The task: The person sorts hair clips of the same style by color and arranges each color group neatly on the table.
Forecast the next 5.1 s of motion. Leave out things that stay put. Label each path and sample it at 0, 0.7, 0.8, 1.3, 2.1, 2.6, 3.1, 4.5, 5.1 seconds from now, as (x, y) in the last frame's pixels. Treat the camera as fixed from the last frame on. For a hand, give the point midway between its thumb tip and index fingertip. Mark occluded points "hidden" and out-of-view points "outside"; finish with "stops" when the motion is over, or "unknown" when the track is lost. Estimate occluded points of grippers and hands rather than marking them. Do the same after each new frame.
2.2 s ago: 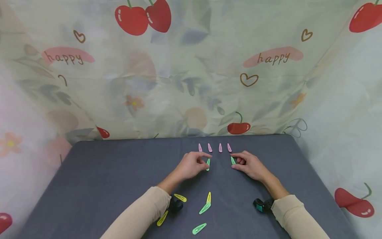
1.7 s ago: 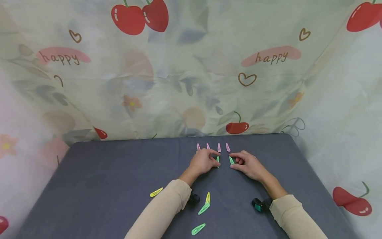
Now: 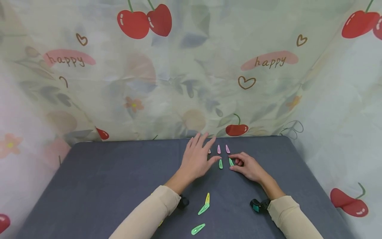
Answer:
green hair clip: (204, 209) (204, 209) (204, 209) (205, 208) (203, 209) (199, 204) (202, 183) (211, 163) (212, 163)
left hand: (217, 147) (209, 184) (208, 188) (207, 203) (206, 203) (198, 199) (202, 184) (212, 157) (213, 154)

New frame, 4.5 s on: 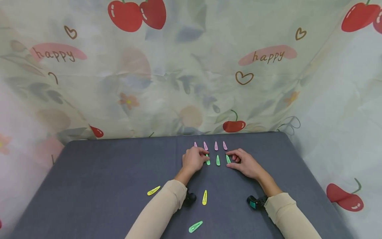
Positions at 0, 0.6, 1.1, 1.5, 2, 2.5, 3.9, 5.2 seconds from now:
green hair clip: (195, 226) (195, 226) (195, 226) (195, 226) (195, 226) (195, 226) hidden (197, 162)
left hand: (209, 154) (210, 151) (218, 143) (217, 163) (206, 190) (208, 217) (200, 198) (198, 156)

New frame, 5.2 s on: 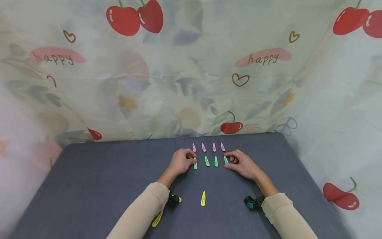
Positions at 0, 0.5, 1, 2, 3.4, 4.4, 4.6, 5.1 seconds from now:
left hand: (197, 157) (196, 157) (196, 154) (179, 154) (154, 189) (153, 192) stops
right hand: (223, 159) (223, 159) (224, 156) (212, 170) (202, 196) stops

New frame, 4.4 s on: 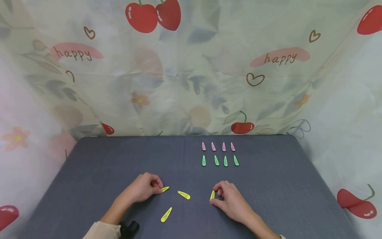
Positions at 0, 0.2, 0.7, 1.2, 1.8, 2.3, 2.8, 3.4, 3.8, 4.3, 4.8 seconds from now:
yellow hair clip: (213, 196) (214, 195) (217, 195) (214, 200) (231, 187) (240, 178) stops
yellow hair clip: (164, 189) (164, 189) (164, 189) (165, 189) (164, 189) (164, 189) (165, 189) (165, 189) (164, 185) (177, 177) (215, 180)
left hand: (163, 188) (163, 188) (163, 188) (163, 188) (163, 188) (163, 188) (163, 188) (163, 188) (162, 183) (182, 172) (216, 173)
right hand: (211, 194) (213, 193) (213, 196) (213, 199) (229, 184) (237, 174) stops

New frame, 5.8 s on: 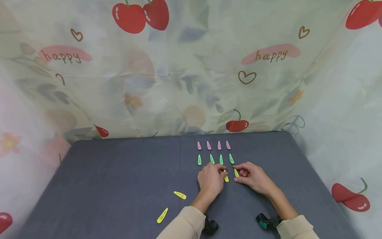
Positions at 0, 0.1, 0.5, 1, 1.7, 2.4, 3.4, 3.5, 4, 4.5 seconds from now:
yellow hair clip: (162, 216) (162, 216) (162, 216) (162, 216) (162, 216) (162, 216) (163, 215) (163, 214) (161, 216) (173, 191)
left hand: (225, 168) (225, 168) (227, 160) (221, 160) (186, 188) (168, 211) (167, 212) (167, 212) (165, 210) (177, 186)

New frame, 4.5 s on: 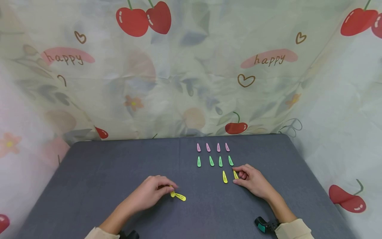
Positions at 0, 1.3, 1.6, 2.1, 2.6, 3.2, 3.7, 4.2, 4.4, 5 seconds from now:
yellow hair clip: (173, 193) (213, 178) stops
left hand: (177, 187) (213, 170) (213, 170) (214, 168) (211, 155) unknown

